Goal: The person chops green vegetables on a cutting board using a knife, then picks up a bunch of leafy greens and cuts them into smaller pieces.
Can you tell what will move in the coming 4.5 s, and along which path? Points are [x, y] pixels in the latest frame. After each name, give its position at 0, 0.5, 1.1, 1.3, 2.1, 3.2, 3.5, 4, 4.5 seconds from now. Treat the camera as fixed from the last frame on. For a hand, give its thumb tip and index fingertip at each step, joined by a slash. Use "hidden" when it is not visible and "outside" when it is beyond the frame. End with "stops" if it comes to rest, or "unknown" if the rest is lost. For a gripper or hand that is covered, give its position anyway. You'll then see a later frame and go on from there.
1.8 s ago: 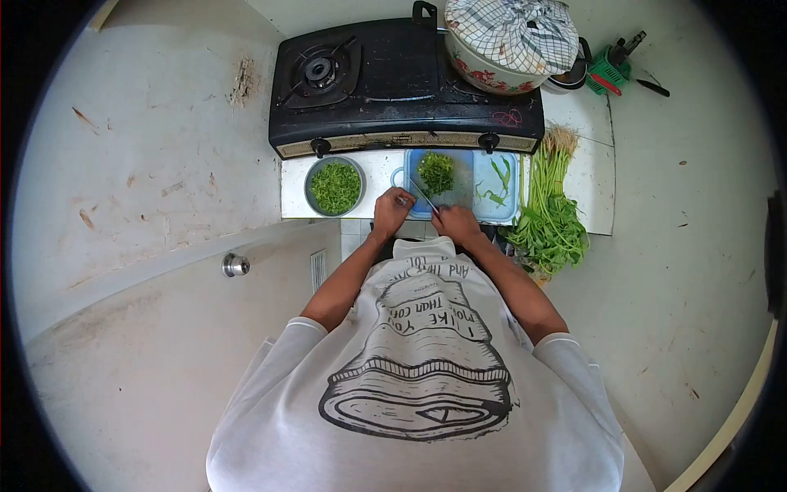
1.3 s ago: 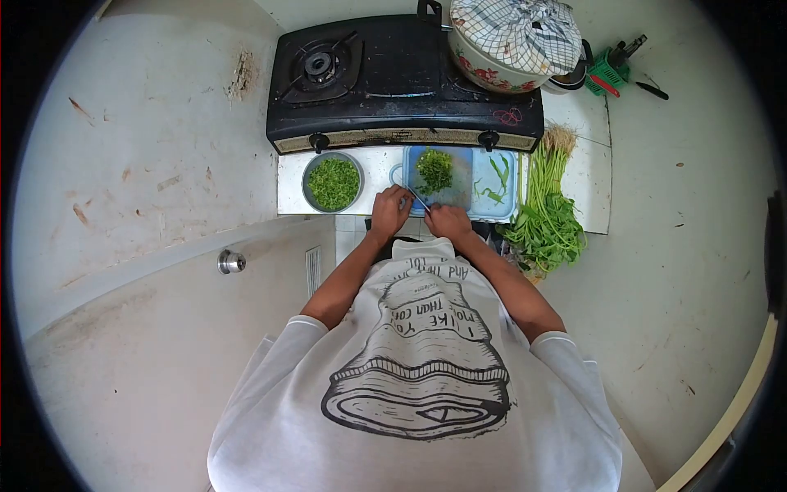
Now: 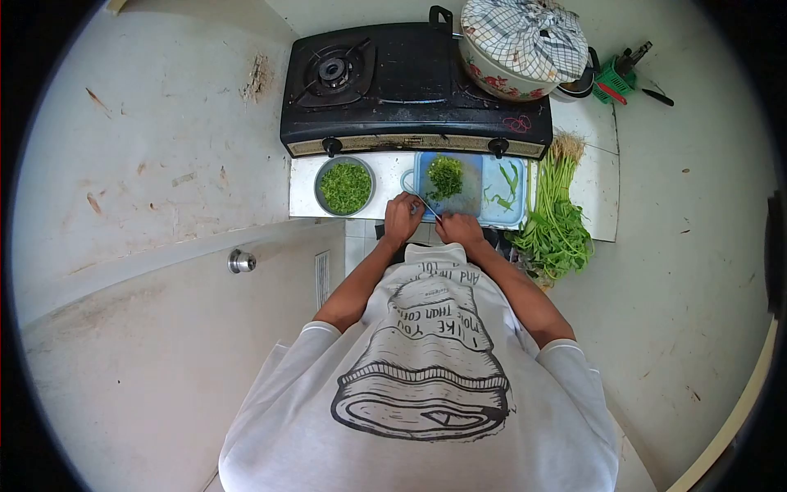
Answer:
left hand: [422, 206]/[420, 203] [421, 207]/[421, 203] [419, 209]/[421, 205] [419, 210]/[422, 205] [417, 213]/[422, 206] [417, 215]/[422, 206] stops

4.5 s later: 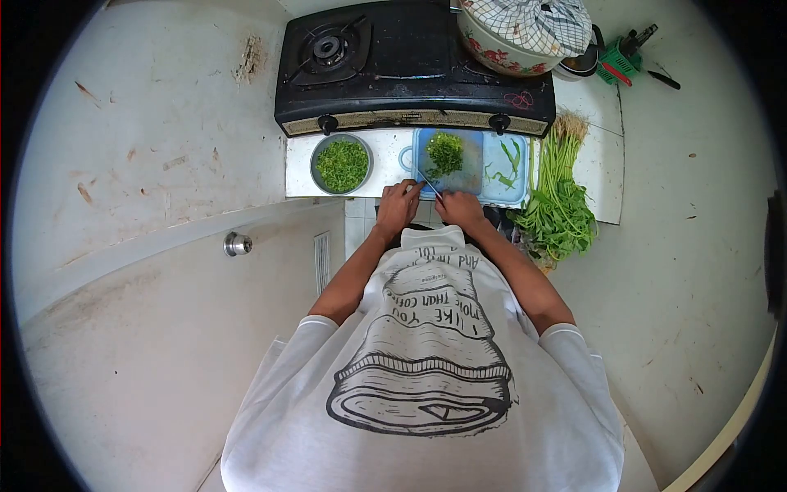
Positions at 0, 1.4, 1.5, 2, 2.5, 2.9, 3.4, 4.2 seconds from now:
red-handled kitchen knife: [432, 186] [455, 173] [455, 172] [452, 174] [451, 169] [451, 167] [458, 173] [458, 178]
left hand: [416, 198]/[423, 184] [436, 179]/[450, 156] [440, 182]/[454, 161] [418, 174]/[418, 151] [414, 184]/[409, 166] [423, 170]/[427, 163] [389, 149]/[428, 150] [395, 157]/[416, 156]
right hand: [438, 202]/[448, 202] [466, 183]/[477, 177] [466, 185]/[475, 178] [472, 185]/[477, 180] [463, 175]/[472, 175] [462, 179]/[471, 183] [467, 187]/[475, 189] [472, 191]/[479, 187]

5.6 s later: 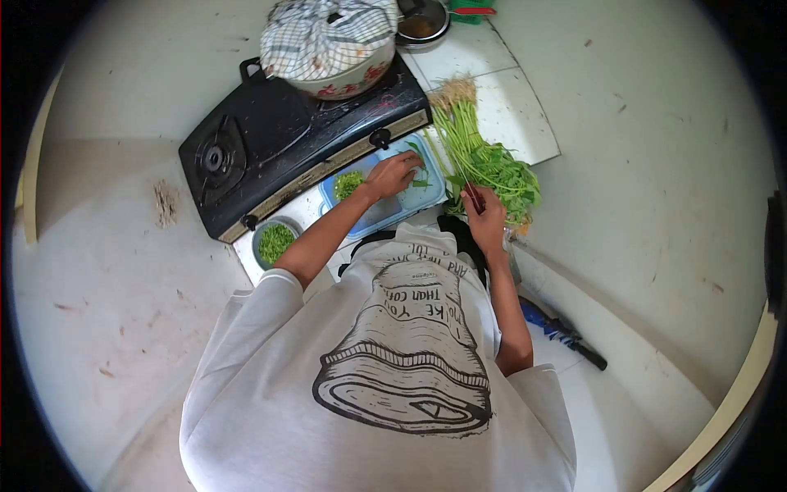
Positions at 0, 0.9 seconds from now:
right hand: [467, 194]/[472, 192] [470, 211]/[475, 207]

